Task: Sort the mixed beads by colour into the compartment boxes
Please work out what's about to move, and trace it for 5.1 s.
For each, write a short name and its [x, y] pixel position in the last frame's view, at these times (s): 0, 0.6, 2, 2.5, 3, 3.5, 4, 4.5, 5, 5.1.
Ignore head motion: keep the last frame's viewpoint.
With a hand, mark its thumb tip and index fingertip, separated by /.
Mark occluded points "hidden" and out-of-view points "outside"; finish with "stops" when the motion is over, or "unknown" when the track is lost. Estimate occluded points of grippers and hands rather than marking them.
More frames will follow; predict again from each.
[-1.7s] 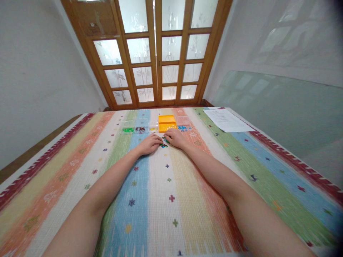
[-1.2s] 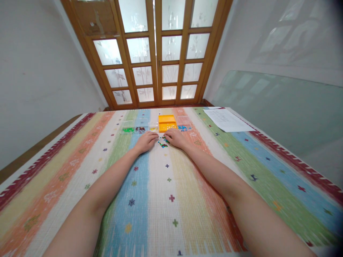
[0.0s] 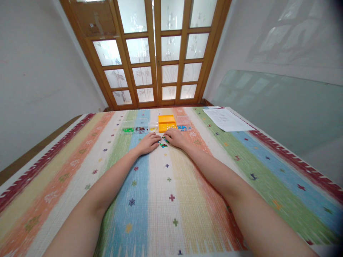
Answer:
right hand: [165, 136]/[165, 138] [165, 136]/[165, 138] [164, 136]/[160, 135] [184, 123]/[181, 125] [179, 125]/[178, 126] [162, 140]/[162, 142] [161, 142]/[160, 145] [160, 142]/[160, 144] [165, 134]/[162, 135] [168, 130]/[166, 132]

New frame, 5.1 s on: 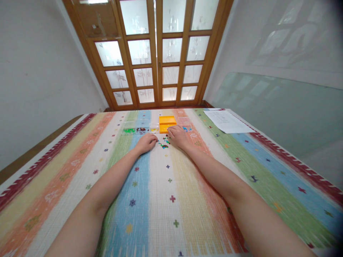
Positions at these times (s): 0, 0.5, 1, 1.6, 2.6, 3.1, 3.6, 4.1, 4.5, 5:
right hand: [169, 131]/[166, 133] [170, 132]/[168, 133] [161, 143]/[158, 145] [161, 143]/[158, 143] [177, 127]/[174, 127] [181, 126]/[180, 124] [161, 142]/[160, 143] [160, 144]/[158, 146] stops

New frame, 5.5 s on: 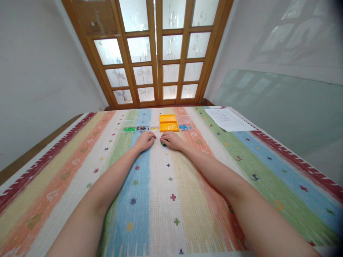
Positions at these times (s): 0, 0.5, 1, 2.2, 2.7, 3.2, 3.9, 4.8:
left hand: [154, 139]/[156, 139] [154, 139]/[156, 139] [154, 139]/[157, 140] [154, 139]/[157, 139] [154, 139]/[157, 140] [158, 141]/[161, 142] [156, 141]/[159, 141] [160, 145]/[163, 146]
right hand: [161, 141]/[160, 143] [161, 140]/[161, 142] [161, 140]/[161, 142] [161, 141]/[160, 143] [168, 131]/[165, 132] [184, 123]/[181, 123] [163, 142]/[162, 143] [167, 135]/[165, 136]

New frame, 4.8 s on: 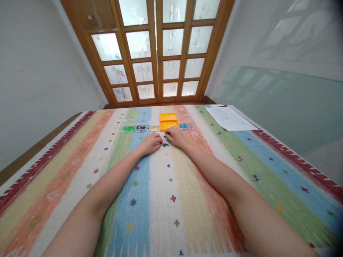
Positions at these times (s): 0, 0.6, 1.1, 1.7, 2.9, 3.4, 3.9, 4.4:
left hand: [160, 145]/[163, 145] [159, 143]/[162, 144] [130, 127]/[131, 126] [126, 128]/[126, 128] [159, 142]/[160, 143] [145, 131]/[145, 130] [138, 129]/[136, 128] [137, 129]/[136, 126]

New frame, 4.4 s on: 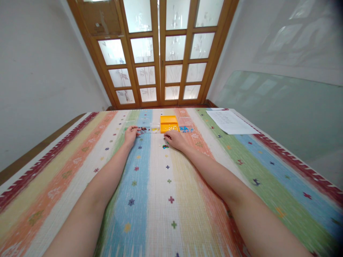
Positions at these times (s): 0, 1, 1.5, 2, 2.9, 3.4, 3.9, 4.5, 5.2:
left hand: [138, 130]/[138, 128] [145, 134]/[147, 133] [151, 138]/[154, 138] [161, 145]/[166, 144] [157, 142]/[161, 141] [154, 141]/[156, 140] stops
right hand: [166, 137]/[164, 138] [164, 141]/[163, 141] [175, 128]/[174, 127] unknown

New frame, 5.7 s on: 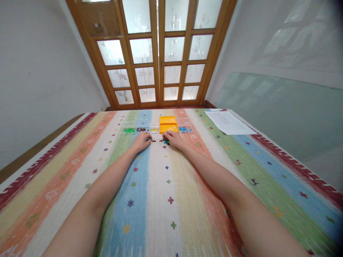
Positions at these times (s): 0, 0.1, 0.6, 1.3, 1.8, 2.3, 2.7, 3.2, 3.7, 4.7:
dark red beads: [154, 141] [154, 141] [154, 141] [154, 141] [154, 141] [153, 137] [144, 129] hidden hidden hidden
left hand: [151, 140]/[152, 141] [151, 140]/[152, 141] [143, 132]/[144, 132] [127, 129]/[127, 125] [152, 141]/[153, 140] [151, 139]/[153, 138] [142, 131]/[143, 131] [142, 132]/[143, 127] [147, 135]/[150, 133] [159, 145]/[164, 140]
right hand: [164, 134]/[164, 138] [164, 134]/[164, 139] [159, 145]/[156, 145] [159, 145]/[157, 145] [162, 140]/[161, 142] [162, 139]/[162, 142] [162, 139]/[162, 141] [166, 138]/[165, 140] [165, 143]/[164, 143] [183, 126]/[183, 123]

